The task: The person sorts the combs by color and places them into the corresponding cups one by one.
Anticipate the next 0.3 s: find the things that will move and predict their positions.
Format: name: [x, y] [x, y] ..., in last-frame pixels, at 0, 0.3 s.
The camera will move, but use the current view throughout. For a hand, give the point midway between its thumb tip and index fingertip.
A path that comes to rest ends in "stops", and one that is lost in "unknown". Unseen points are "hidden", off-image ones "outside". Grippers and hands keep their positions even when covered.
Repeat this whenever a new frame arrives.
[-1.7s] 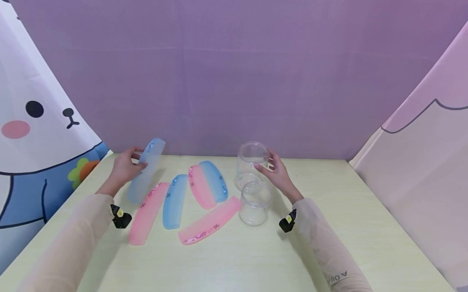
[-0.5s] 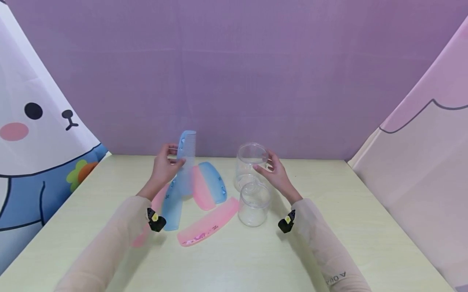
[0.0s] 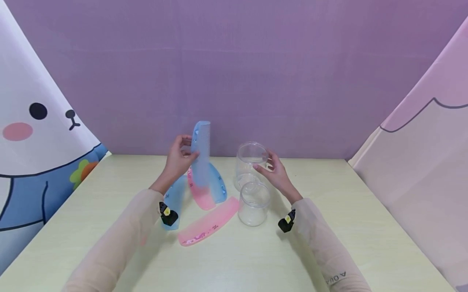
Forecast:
blue plastic comb: [201, 154] [208, 145]
left hand: [194, 145] [201, 137]

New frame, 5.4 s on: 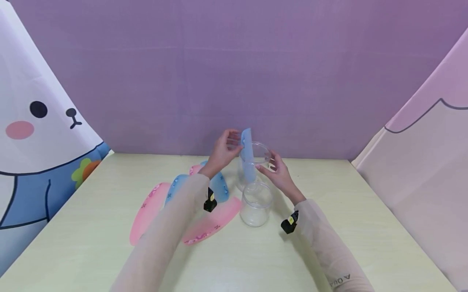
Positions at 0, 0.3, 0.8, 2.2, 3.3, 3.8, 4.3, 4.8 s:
blue plastic comb: [174, 191] hidden hidden [176, 202] [176, 202] [175, 202] [177, 200] [178, 196]
left hand: [239, 139] [231, 146] [210, 162] [182, 177] [184, 178] [183, 176] [185, 172] [185, 166]

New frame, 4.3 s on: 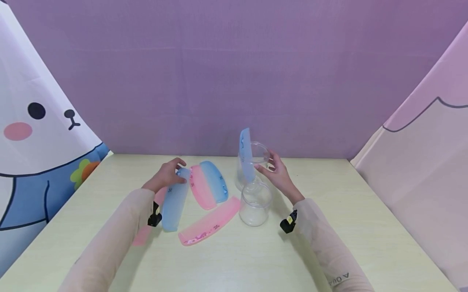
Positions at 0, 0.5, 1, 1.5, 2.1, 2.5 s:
blue plastic comb: [175, 200] [176, 196] [178, 192] [181, 181] [190, 159] [200, 146]
left hand: [184, 172] [183, 166] [184, 161] [184, 151] [183, 132] [188, 119]

